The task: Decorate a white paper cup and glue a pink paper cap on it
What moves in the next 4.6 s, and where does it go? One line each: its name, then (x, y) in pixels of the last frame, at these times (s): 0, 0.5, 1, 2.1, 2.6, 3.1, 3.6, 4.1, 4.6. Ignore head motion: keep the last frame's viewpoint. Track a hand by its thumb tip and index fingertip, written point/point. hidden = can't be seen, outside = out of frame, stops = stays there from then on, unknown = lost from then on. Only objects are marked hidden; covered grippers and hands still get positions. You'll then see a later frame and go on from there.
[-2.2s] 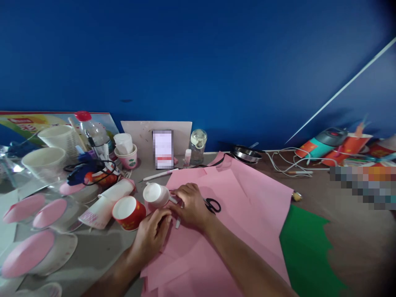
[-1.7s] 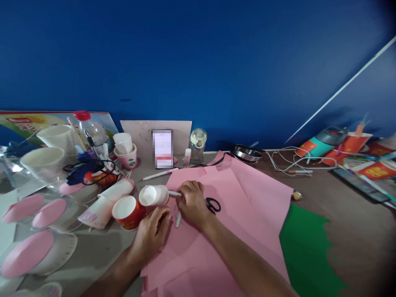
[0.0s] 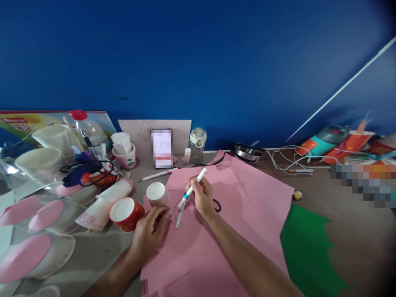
white paper cup: (157, 195) (157, 195) (157, 195) (157, 195) (157, 195) (157, 195) (157, 195) (162, 185) (166, 190)
white marker with teal band: (195, 184) (188, 184) (190, 189) (182, 195) (216, 171) (187, 180) (172, 183) (183, 170) (187, 169)
translucent white marker cap: (182, 204) (173, 197) (174, 206) (167, 213) (170, 228) (175, 231) (174, 240) (173, 238) (158, 214)
left hand: (168, 214)/(170, 212) (166, 213)/(170, 212) (167, 213)/(169, 209) (170, 205)/(168, 225) (171, 217)/(178, 233) (177, 232)/(180, 233) (178, 243)/(179, 244) (176, 242)/(180, 237) (155, 200)/(160, 199)
right hand: (192, 178)/(191, 186) (183, 183)/(183, 181) (189, 179)/(190, 190) (184, 182)/(182, 193) (219, 162)/(214, 170) (184, 187)/(179, 182) (159, 207)/(161, 183) (170, 184)/(175, 169) (171, 187)/(178, 169)

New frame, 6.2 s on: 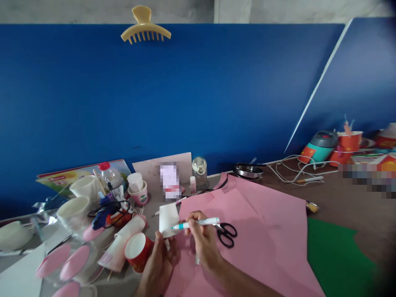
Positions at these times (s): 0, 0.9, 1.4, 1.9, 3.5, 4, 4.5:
white paper cup: hidden (170, 220) (170, 220) (168, 220) (179, 226) (183, 240) hidden
white marker with teal band: (195, 224) (194, 230) (194, 226) (199, 218) (202, 213) (200, 219) (203, 222)
right hand: (189, 217)/(188, 225) (186, 224)/(185, 234) (185, 220)/(184, 229) (191, 212)/(192, 221) (191, 211)/(192, 200) (190, 212)/(189, 203) (204, 217)/(188, 213)

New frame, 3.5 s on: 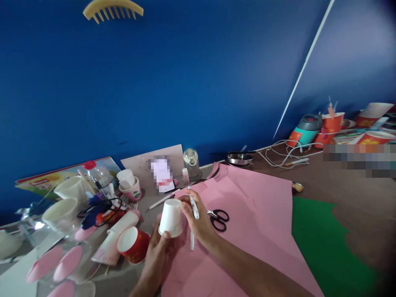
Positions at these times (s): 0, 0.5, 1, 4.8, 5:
white paper cup: (171, 218) (176, 230) hidden (168, 221) (167, 221)
left hand: (169, 228)/(168, 222) (166, 233)/(174, 241) unknown
right hand: (181, 202)/(184, 192) (181, 203)/(180, 194) (193, 206)/(179, 204) (189, 203)/(181, 203) (186, 202)/(180, 194)

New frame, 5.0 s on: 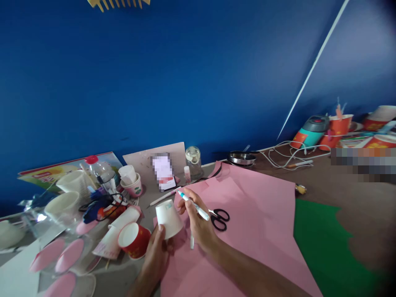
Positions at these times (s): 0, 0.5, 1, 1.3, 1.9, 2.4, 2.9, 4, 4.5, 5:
white marker with teal band: (194, 205) (194, 210) (193, 217) (192, 216) (194, 212) (196, 209) (188, 212) (187, 230) stops
left hand: (165, 224)/(170, 233) (164, 222)/(167, 235) (163, 223)/(167, 238) (164, 223)/(170, 237) (164, 223)/(169, 237) (164, 223)/(168, 236) (171, 227)/(171, 218) (173, 225)/(167, 210) unknown
right hand: (188, 201)/(182, 192) (191, 206)/(180, 201) (191, 208)/(176, 214) (189, 208)/(176, 215) (192, 203)/(179, 211) (191, 203)/(182, 200) (178, 212)/(177, 201) (180, 226)/(171, 223) (178, 226)/(168, 223) (179, 221)/(171, 220)

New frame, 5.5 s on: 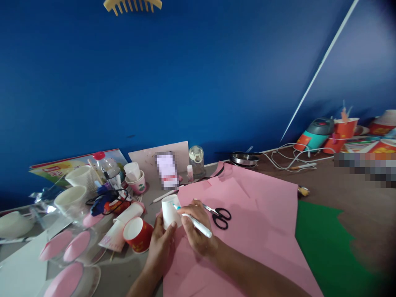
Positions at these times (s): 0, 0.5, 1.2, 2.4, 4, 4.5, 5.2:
white marker with teal band: (192, 221) (189, 223) (191, 222) (191, 208) (193, 204) (189, 207) (192, 203)
left hand: (174, 219)/(171, 207) (175, 220)/(172, 208) (174, 220)/(170, 207) (178, 220)/(171, 208) (177, 222)/(172, 206) (182, 224)/(172, 210) (181, 225)/(177, 208)
right hand: (185, 216)/(177, 216) (181, 218)/(173, 217) (183, 216)/(175, 215) (180, 210)/(183, 194) (182, 209)/(183, 194) (176, 217)/(180, 195) (182, 209)/(182, 196)

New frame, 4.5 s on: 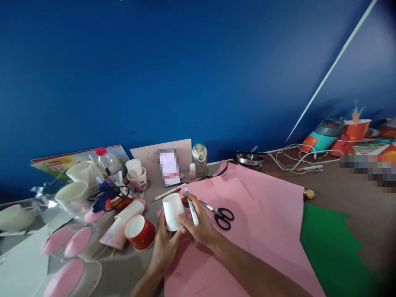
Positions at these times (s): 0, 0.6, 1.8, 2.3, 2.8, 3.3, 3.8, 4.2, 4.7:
white paper cup: (174, 211) (177, 210) hidden (173, 207) (173, 207) (176, 209) (178, 209) (181, 212) (181, 215)
white marker with teal band: (192, 206) (195, 202) (203, 212) (200, 215) (203, 213) (199, 217) (200, 208) (194, 204) (197, 201)
right hand: (179, 216)/(182, 194) (185, 208)/(185, 195) (190, 208)/(189, 217) (187, 210)/(185, 219) (189, 208)/(185, 214) (189, 211)/(183, 209) (192, 203)/(186, 195) (181, 211)/(188, 189) (190, 207)/(186, 193)

